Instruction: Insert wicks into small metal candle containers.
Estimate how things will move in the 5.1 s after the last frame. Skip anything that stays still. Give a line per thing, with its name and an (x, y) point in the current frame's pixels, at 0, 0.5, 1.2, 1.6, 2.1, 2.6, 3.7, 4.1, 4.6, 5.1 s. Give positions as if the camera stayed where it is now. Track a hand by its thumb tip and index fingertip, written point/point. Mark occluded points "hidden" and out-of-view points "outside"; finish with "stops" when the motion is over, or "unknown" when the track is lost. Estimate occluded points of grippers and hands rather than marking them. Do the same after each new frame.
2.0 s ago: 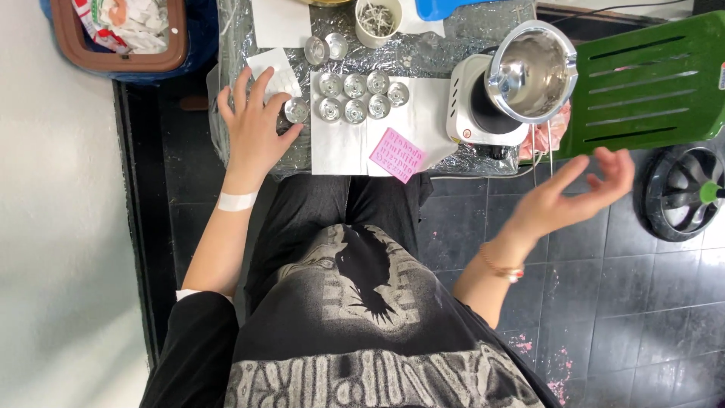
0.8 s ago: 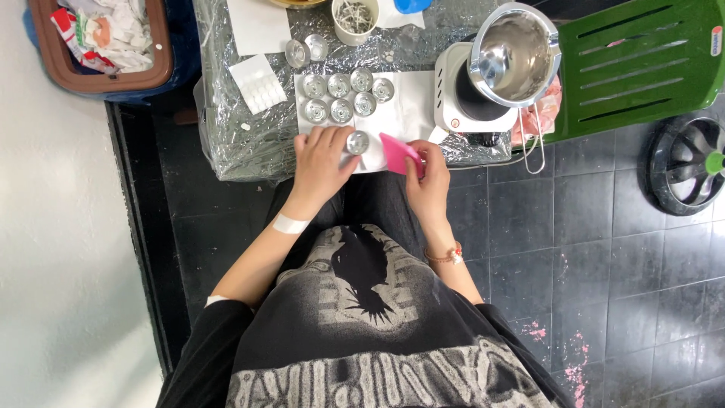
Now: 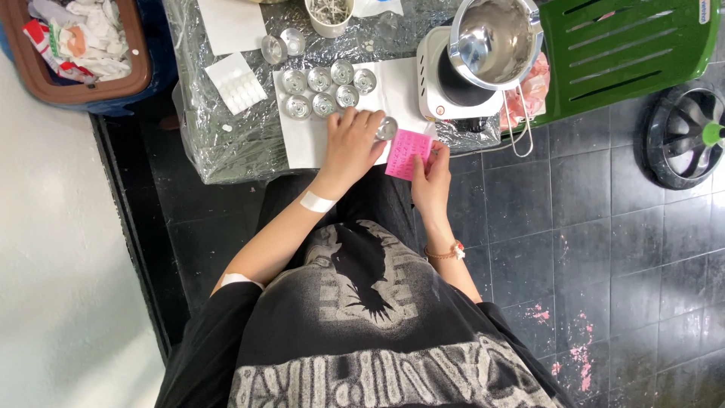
pink silicone alphabet mold: (408, 155) (428, 162) (429, 155) (385, 36) (349, 88) (314, 139) (299, 151) stops
small metal tealight cup: (386, 128) (396, 143) (393, 130) (396, 127) (396, 127) (396, 127) (396, 127) (396, 127) (396, 127) hidden
left hand: (382, 142)/(381, 116) (384, 150)/(388, 117) (389, 148)/(390, 112) (379, 161)/(382, 149) (374, 161)/(373, 150) (372, 189)/(373, 168) (393, 165)/(395, 147) (399, 173)/(403, 158) (394, 173)/(398, 162) (377, 166)/(381, 151)
right hand: (416, 156)/(425, 147) (437, 161)/(446, 151) (438, 156)/(449, 147) (395, 37)/(405, 16) unknown

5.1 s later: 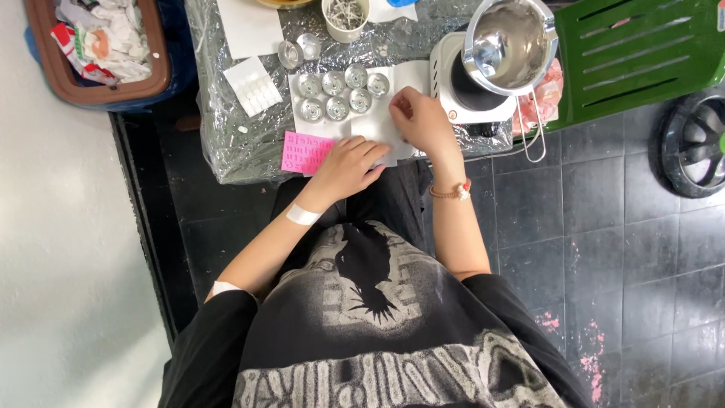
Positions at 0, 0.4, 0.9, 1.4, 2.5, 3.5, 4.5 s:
pink silicone alphabet mold: (306, 153) (306, 153) (311, 146) (308, 152) (387, 138) (367, 142) (367, 142)
small metal tealight cup: hidden hidden hidden hidden hidden (391, 118) (302, 126)
left hand: (381, 167)/(386, 152) (392, 169)/(393, 155) (328, 169)/(314, 130) (307, 160)/(303, 136) (378, 137)/(376, 124) (373, 119)/(385, 103) (311, 139)/(298, 110)
right hand: (391, 107)/(395, 105) (407, 125)/(405, 115) (412, 142)/(402, 129) (412, 156)/(398, 130) (413, 158)/(401, 131) (373, 127)/(388, 76) (334, 77)/(328, 47)

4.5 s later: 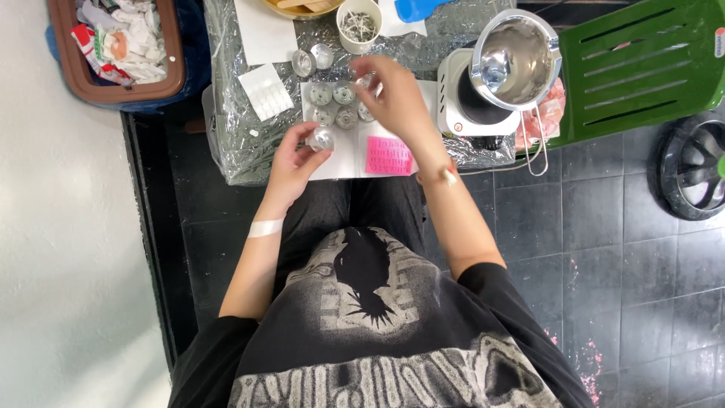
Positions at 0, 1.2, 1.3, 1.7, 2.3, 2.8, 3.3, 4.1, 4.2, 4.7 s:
small metal tealight cup: (321, 139) (274, 65) (276, 65) (283, 66) stops
small metal tealight cup: (302, 62) (283, 24) (275, 38) (344, 104) (355, 128) (351, 113) (353, 112) (366, 105) (367, 101) (375, 80)
left hand: (326, 151)/(315, 124) (286, 74)/(263, 52) (276, 71)/(262, 51) (324, 107)/(341, 91) (346, 135)/(356, 118) (343, 119)/(356, 109) (344, 117)/(355, 105) (359, 112)/(368, 98) (358, 105)/(368, 91) (370, 88)/(379, 69)
right hand: (353, 93)/(349, 66) (288, 37)/(291, 35) (287, 56)/(289, 53) (356, 113)/(356, 100) (361, 136)/(365, 128) (359, 125)/(361, 112) (359, 119)/(364, 114) (371, 113)/(381, 107) (373, 107)/(383, 102) (379, 89)/(390, 82)

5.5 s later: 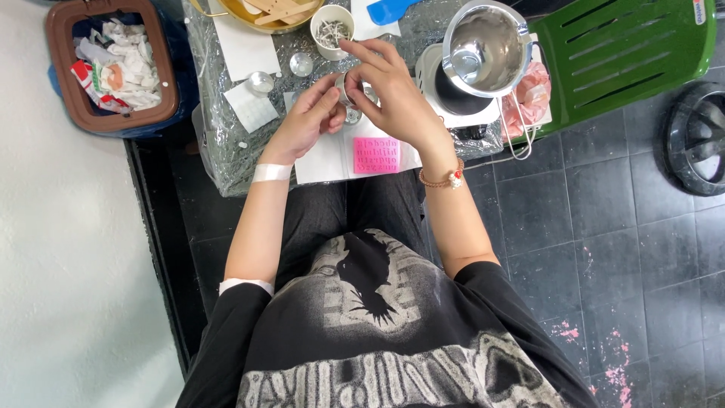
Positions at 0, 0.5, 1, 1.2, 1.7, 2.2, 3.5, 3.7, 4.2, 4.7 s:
small metal tealight cup: (343, 88) (314, 95) (337, 145) (333, 147) (328, 142) (328, 142) (328, 142) (328, 142) (328, 142) (329, 155)
left hand: (334, 89)/(350, 78) (301, 96)/(316, 80) (337, 160)/(335, 136) (334, 162)/(328, 135) (352, 88)/(343, 72) (347, 82)/(345, 72) (335, 78)/(335, 72) (296, 58)/(296, 55) (267, 63)/(268, 61) (327, 158)/(316, 137)
right hand: (349, 94)/(357, 91) (365, 90)/(370, 87) (373, 79)/(374, 78) (370, 83)/(371, 83) (358, 80)/(353, 77) (358, 80)/(352, 76) (351, 80)/(349, 84) (361, 78)/(358, 80) (364, 84)/(363, 84) (342, 122)/(343, 117)

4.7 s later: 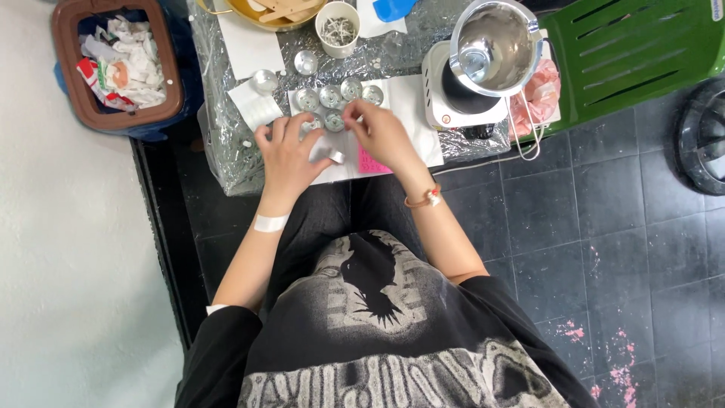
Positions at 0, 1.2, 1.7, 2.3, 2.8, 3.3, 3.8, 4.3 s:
small metal tealight cup: (333, 154) (332, 118) (336, 118) (336, 116) (343, 113) stops
left hand: (331, 157)/(320, 135) (334, 119)/(324, 121) (335, 117)/(328, 117) (337, 119)/(323, 107) (343, 114)/(329, 105) (345, 110)/(333, 103) (340, 103)/(338, 102) (346, 126)/(340, 89)
right hand: (347, 120)/(347, 115) (345, 129)/(347, 122) (349, 126)/(348, 119) (351, 132)/(345, 123) (356, 128)/(351, 119) (358, 129)/(354, 113) (357, 128)/(356, 115) (352, 123)/(353, 87)

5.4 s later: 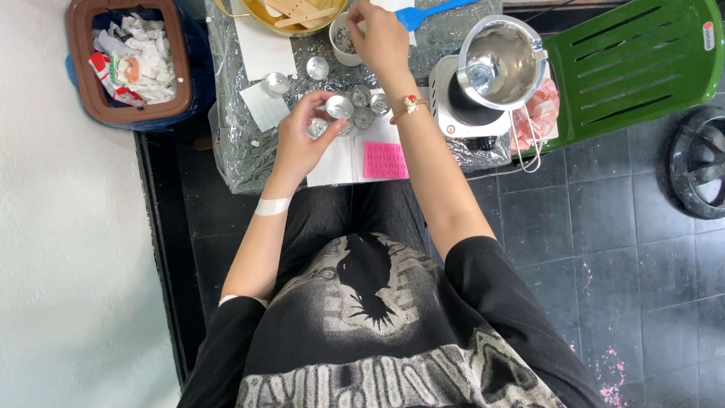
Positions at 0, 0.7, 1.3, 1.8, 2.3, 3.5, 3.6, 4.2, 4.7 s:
small metal tealight cup: (339, 108) (354, 104) (358, 112) (358, 114) (356, 118) (362, 119) (361, 119) (358, 117) (338, 159)
short candle wick with metal tab: (348, 23) (368, 85) (361, 111) (361, 114) (358, 119) (364, 119) (363, 119) (358, 119) (338, 159)
left hand: (346, 124)/(333, 97) (359, 122)/(344, 87) (366, 129)/(354, 95) (366, 131)/(356, 97) (366, 133)/(357, 101) (370, 136)/(359, 103) (370, 136)/(359, 103) (365, 135)/(354, 102) (341, 171)/(335, 148)
right hand: (347, 18)/(351, 15) (376, 92)/(378, 80) (365, 116)/(368, 110) (362, 117)/(368, 111) (360, 118)/(369, 101) (367, 116)/(373, 104) (364, 116)/(372, 104) (397, 95)/(399, 86) (387, 113)/(390, 108)

